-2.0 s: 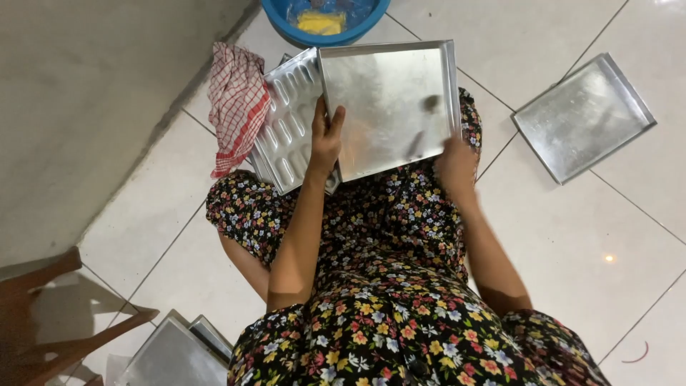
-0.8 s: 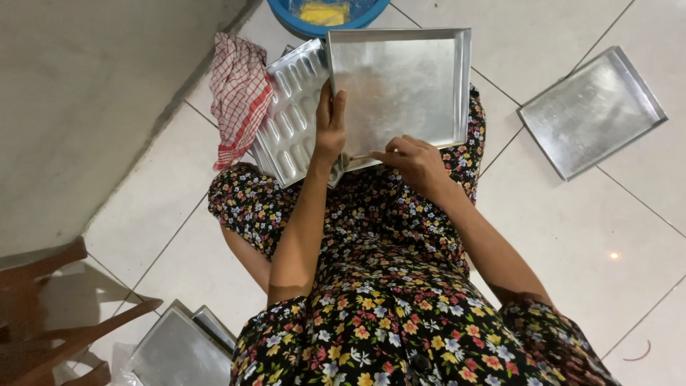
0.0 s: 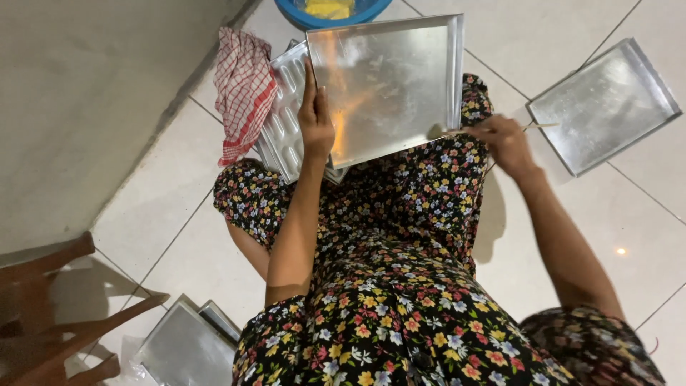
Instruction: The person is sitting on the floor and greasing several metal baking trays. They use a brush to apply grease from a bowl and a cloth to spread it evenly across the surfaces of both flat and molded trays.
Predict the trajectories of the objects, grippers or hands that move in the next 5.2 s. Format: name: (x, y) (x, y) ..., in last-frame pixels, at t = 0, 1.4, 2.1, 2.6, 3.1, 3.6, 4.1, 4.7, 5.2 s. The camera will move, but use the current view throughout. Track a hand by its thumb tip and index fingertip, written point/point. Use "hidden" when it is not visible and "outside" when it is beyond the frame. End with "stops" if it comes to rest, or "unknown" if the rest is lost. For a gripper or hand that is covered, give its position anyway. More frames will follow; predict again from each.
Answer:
flat metal baking tray: (388, 88) (393, 106) (395, 104) (393, 100) (392, 95) (394, 95) (398, 95) (403, 91) (398, 87)
wooden-handled pastry brush: (488, 130) (364, 104) (410, 74) (449, 58) (456, 54) (454, 67) (456, 88) (423, 112) (429, 119)
left hand: (323, 90)/(307, 63) (328, 76)/(329, 47) (366, 79)/(340, 45) (361, 88)/(336, 50) (354, 84)/(342, 51) (364, 96)/(347, 51) (356, 79)/(347, 46) (359, 72)/(341, 56) (355, 77)/(350, 79)
right hand: (479, 129)/(467, 132) (371, 111)/(358, 101) (409, 83)/(406, 76) (443, 57)/(444, 59) (460, 62)/(460, 44) (456, 72)/(451, 57) (459, 94)/(450, 87) (428, 118)/(421, 128) (433, 128)/(422, 119)

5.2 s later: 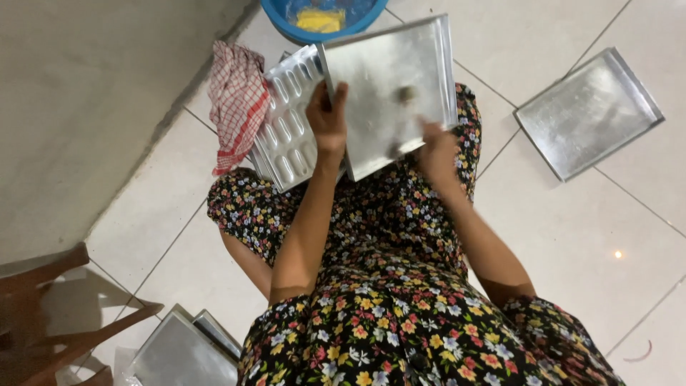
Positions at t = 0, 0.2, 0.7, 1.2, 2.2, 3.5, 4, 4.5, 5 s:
flat metal baking tray: (390, 94) (394, 83) (399, 79) (401, 78) (399, 92) (386, 96) (385, 98) (387, 94) (389, 84)
wooden-handled pastry brush: (422, 124) (383, 138) (377, 154) (399, 141) (375, 144) (367, 143) (363, 134) (345, 115) (348, 99)
left hand: (347, 85)/(343, 87) (344, 78)/(351, 87) (334, 80)/(345, 60) (348, 79)/(346, 55) (355, 72)/(330, 34) (317, 84)/(324, 81) (319, 89)/(310, 78) (325, 85)/(315, 73) (355, 82)/(334, 65)
right hand: (426, 133)/(415, 125) (389, 148)/(373, 133) (384, 166)/(368, 148) (386, 143)/(380, 150) (381, 152)/(370, 137) (370, 148)/(356, 133) (367, 140)/(356, 122) (341, 127)/(333, 121) (343, 116)/(338, 104)

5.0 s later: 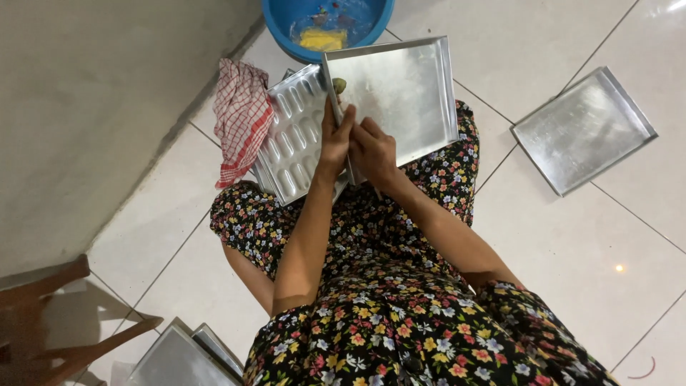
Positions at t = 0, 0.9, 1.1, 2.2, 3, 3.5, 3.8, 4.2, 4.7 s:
flat metal baking tray: (391, 105) (382, 114) (383, 109) (381, 105) (392, 126) (471, 147) (549, 156) (578, 191) (582, 188)
wooden-handled pastry brush: (352, 118) (424, 112) (356, 147) (404, 153) (458, 107) (566, 154) (614, 198) (634, 241) (638, 241)
left hand: (358, 103)/(339, 87) (333, 114)/(333, 129) (329, 105)/(332, 122) (326, 103)/(329, 117) (337, 110)/(317, 85) (421, 115)/(411, 88) (501, 148)/(503, 114) (543, 181)/(540, 146) (515, 147)/(517, 124)
right hand: (346, 134)/(342, 123) (418, 117)/(413, 119) (358, 149)/(353, 148) (393, 150)/(380, 150) (449, 103)/(441, 88) (547, 154)/(563, 142) (600, 193)/(615, 187) (620, 235)/(643, 231) (624, 233)/(647, 230)

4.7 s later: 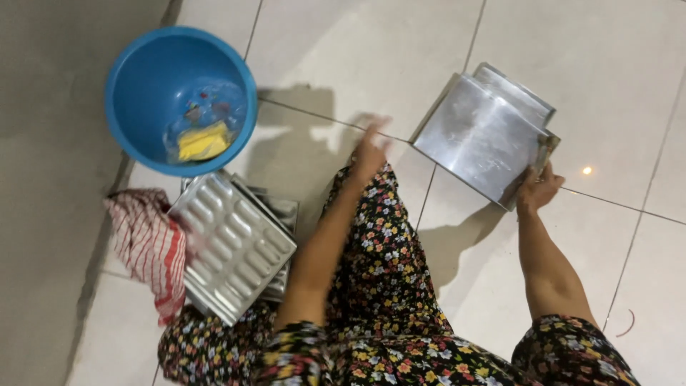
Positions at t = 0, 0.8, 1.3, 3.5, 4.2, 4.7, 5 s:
flat metal baking tray: (482, 142) (444, 126) stops
wooden-handled pastry brush: (540, 169) (164, 214) (181, 213) (145, 169) stops
metal tray with oblong molds: (229, 244) (212, 221) (225, 229) (145, 278) (262, 219) (263, 226) (236, 230)
red and white checked cloth: (150, 244) (150, 244) (150, 244) (119, 187) (227, 221) (257, 217) (257, 165)
left hand: (394, 140)/(385, 120) (196, 263)/(194, 266) (198, 271)/(186, 267) (156, 338)/(143, 342) (234, 263)/(210, 249) (238, 258)/(210, 244) (219, 273)/(195, 255)
right hand: (530, 167)/(544, 156) (240, 192)/(227, 181) (252, 184)/(239, 177) (140, 179)/(146, 176) (213, 218)/(195, 201) (210, 238)/(196, 211) (256, 161)/(236, 146)

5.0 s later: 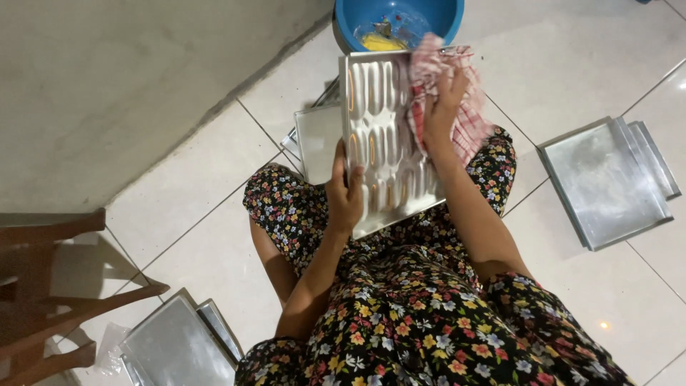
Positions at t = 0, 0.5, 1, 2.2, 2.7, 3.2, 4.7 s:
metal tray with oblong molds: (397, 142) (415, 139) (386, 100) (380, 81) (403, 112) (410, 144) (405, 147)
red and white checked cloth: (448, 99) (441, 126) (401, 155) (424, 145) (407, 149) (415, 155) (455, 117)
left hand: (360, 166)/(344, 139) (375, 153)/(360, 125) (339, 128)/(329, 103) (321, 161)/(350, 126) (371, 153)/(367, 130) (390, 155)/(377, 142) (384, 129)/(382, 132)
right hand: (429, 97)/(428, 72) (377, 120)/(382, 102) (339, 213)/(357, 205) (376, 151)/(374, 142) (372, 154)/(376, 156) (385, 139)/(401, 115) (436, 110)/(447, 96)

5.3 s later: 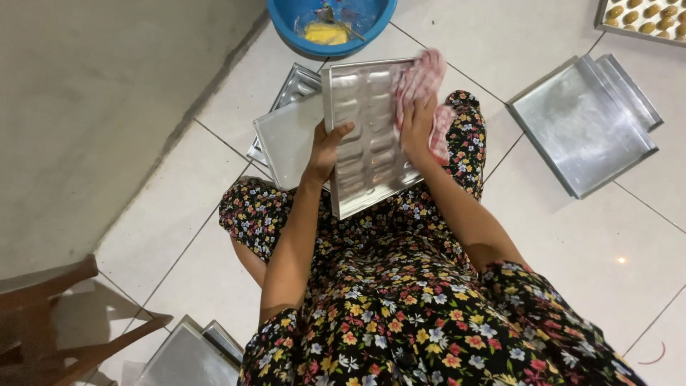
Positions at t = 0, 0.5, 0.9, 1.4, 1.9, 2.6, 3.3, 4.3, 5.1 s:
metal tray with oblong molds: (375, 135) (384, 131) (375, 127) (384, 128) (386, 114) (386, 91) (389, 73) (396, 52) (402, 40)
red and white checked cloth: (424, 101) (419, 81) (395, 138) (432, 126) (425, 75) (400, 134) (415, 135) (417, 105) (429, 97)
left hand: (350, 115)/(348, 109) (359, 116)/(357, 117) (326, 97)/(334, 102) (342, 94)/(344, 91) (370, 105)/(354, 70) (366, 82)/(368, 64) (329, 53)/(325, 18) (394, 74)/(379, 36) (381, 104)/(386, 90)
right hand: (401, 104)/(409, 93) (397, 87)/(394, 91) (354, 162)/(350, 152) (400, 128)/(405, 126) (424, 76)/(400, 90) (362, 157)/(357, 141) (376, 156)/(377, 117) (370, 139)/(378, 115) (396, 112)/(404, 102)

